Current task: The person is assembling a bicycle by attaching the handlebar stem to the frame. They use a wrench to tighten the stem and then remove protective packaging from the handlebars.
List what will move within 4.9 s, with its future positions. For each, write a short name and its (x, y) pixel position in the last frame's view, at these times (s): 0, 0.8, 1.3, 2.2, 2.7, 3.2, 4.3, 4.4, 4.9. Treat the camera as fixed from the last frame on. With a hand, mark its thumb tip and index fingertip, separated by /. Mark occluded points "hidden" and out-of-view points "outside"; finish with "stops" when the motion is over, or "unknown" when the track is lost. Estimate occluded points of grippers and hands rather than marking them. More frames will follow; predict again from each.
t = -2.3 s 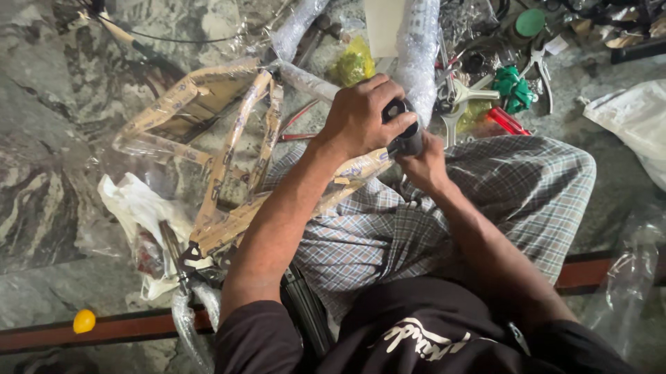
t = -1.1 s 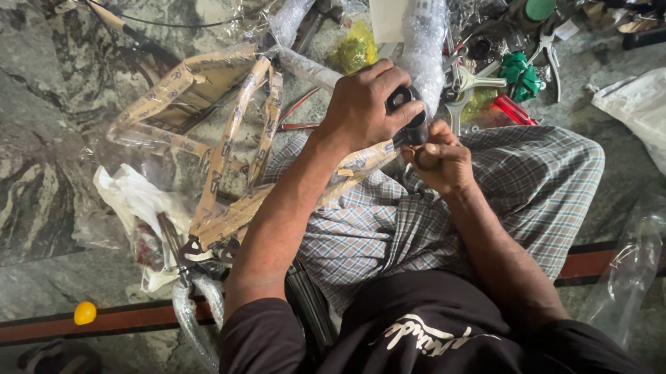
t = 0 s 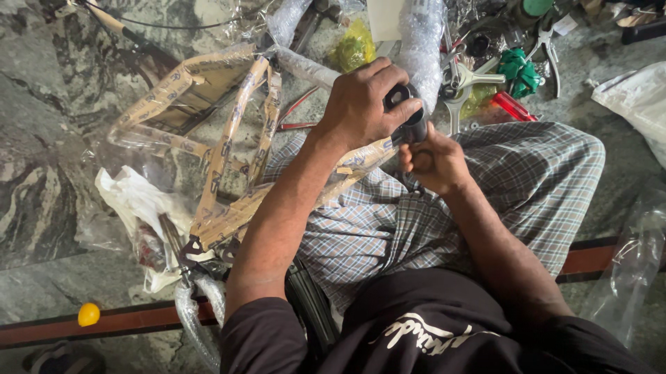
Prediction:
wrapped bicycle frame: (297, 75) (301, 70) (301, 70) (301, 70) (300, 64) (303, 54) (281, 68) (287, 69) (287, 75)
black bearing cup: (398, 98) (478, 131) (479, 80) (463, 80) hidden hidden hidden hidden hidden
left hand: (418, 103)/(402, 84) (491, 141)/(485, 108) (466, 175)/(460, 147) (400, 131)/(389, 122) (380, 88)/(352, 65) (384, 81)/(374, 63) (357, 96)/(342, 76) (359, 108)/(331, 84) (419, 223)/(424, 195)
right hand: (434, 121)/(414, 130) (513, 102)/(468, 102) (493, 55)/(494, 56) (476, 74)/(485, 64) (447, 86)/(454, 79) (436, 95)/(440, 92) (425, 101)/(424, 95) (422, 101)/(422, 96) (426, 86)/(422, 90)

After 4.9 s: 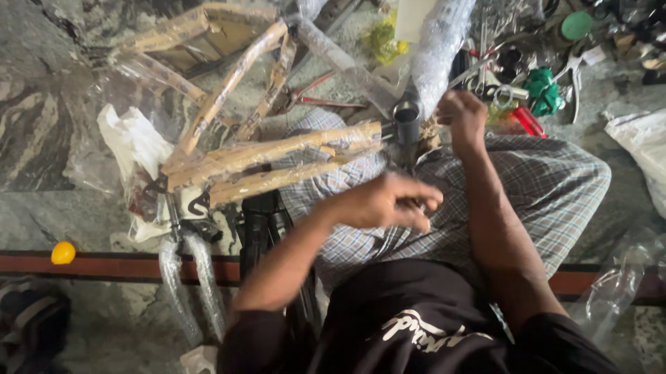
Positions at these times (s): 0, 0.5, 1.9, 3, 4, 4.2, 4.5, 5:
wrapped bicycle frame: (325, 52) (342, 66) (315, 30) (300, 8) (319, 2) (322, 13) (318, 14) (296, 10)
left hand: (423, 221)/(431, 196) (340, 38)/(320, 51) outside (330, 3)/outside outside outside (350, 16)/outside outside
right hand: (451, 96)/(446, 98) (446, 54)/(439, 49) (459, 28)/outside (409, 33)/(409, 32) (398, 92)/(397, 88) (413, 100)/(412, 96) (416, 105)/(414, 100) (414, 109)/(413, 105)

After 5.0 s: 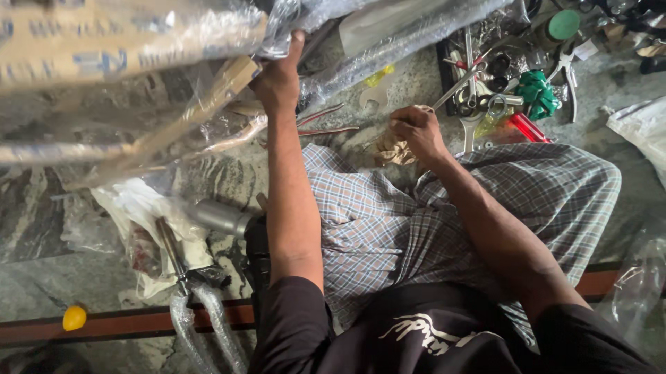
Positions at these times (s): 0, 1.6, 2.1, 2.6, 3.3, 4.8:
wrapped bicycle frame: (265, 52) (293, 67) (288, 54) (293, 65) (289, 62) (296, 69)
red Y-shaped hex wrench: (466, 65) (466, 65) (466, 65) (466, 65) (466, 65) (423, 109)
long silver spanner: (454, 89) (454, 89) (454, 89) (454, 89) (426, 120) (452, 114)
left hand: (298, 36)/(282, 28) (326, 58)/(318, 47) (319, 42)/(304, 34) (320, 50)/(305, 46) (318, 45)/(290, 40) (320, 64)/(305, 59)
right hand: (394, 123)/(393, 119) (416, 62)/(432, 40) unknown

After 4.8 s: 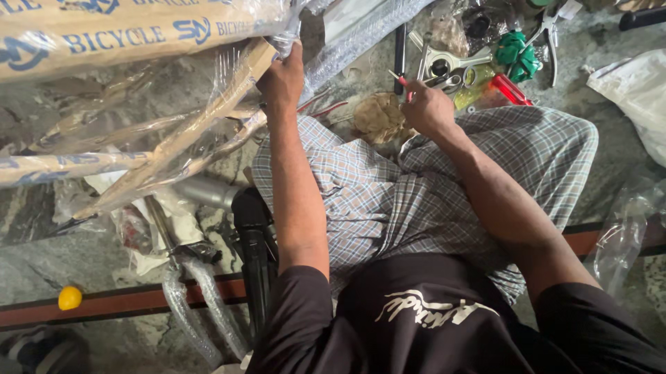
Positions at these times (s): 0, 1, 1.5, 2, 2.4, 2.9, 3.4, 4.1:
wrapped bicycle frame: (271, 47) (278, 18) (280, 19) (286, 22) (296, 35) (292, 43) (281, 21) (283, 23)
left hand: (296, 40)/(280, 37) (303, 16)/(276, 3) (306, 19)/(275, 10) (312, 25)/(283, 16) (324, 36)/(306, 28) (320, 38)/(310, 34) (305, 14)/(291, 15) (306, 19)/(295, 24)

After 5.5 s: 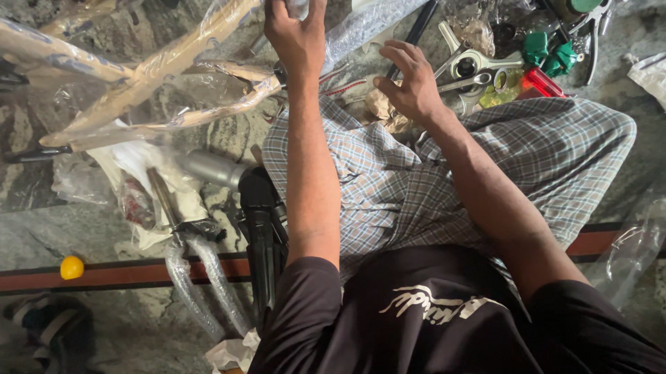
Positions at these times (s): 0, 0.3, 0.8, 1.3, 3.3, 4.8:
right hand: (377, 83)/(382, 51) (383, 85)/(387, 58) (387, 86)/(389, 62) (388, 86)/(391, 63) (394, 91)/(393, 78) (393, 91)/(390, 78)

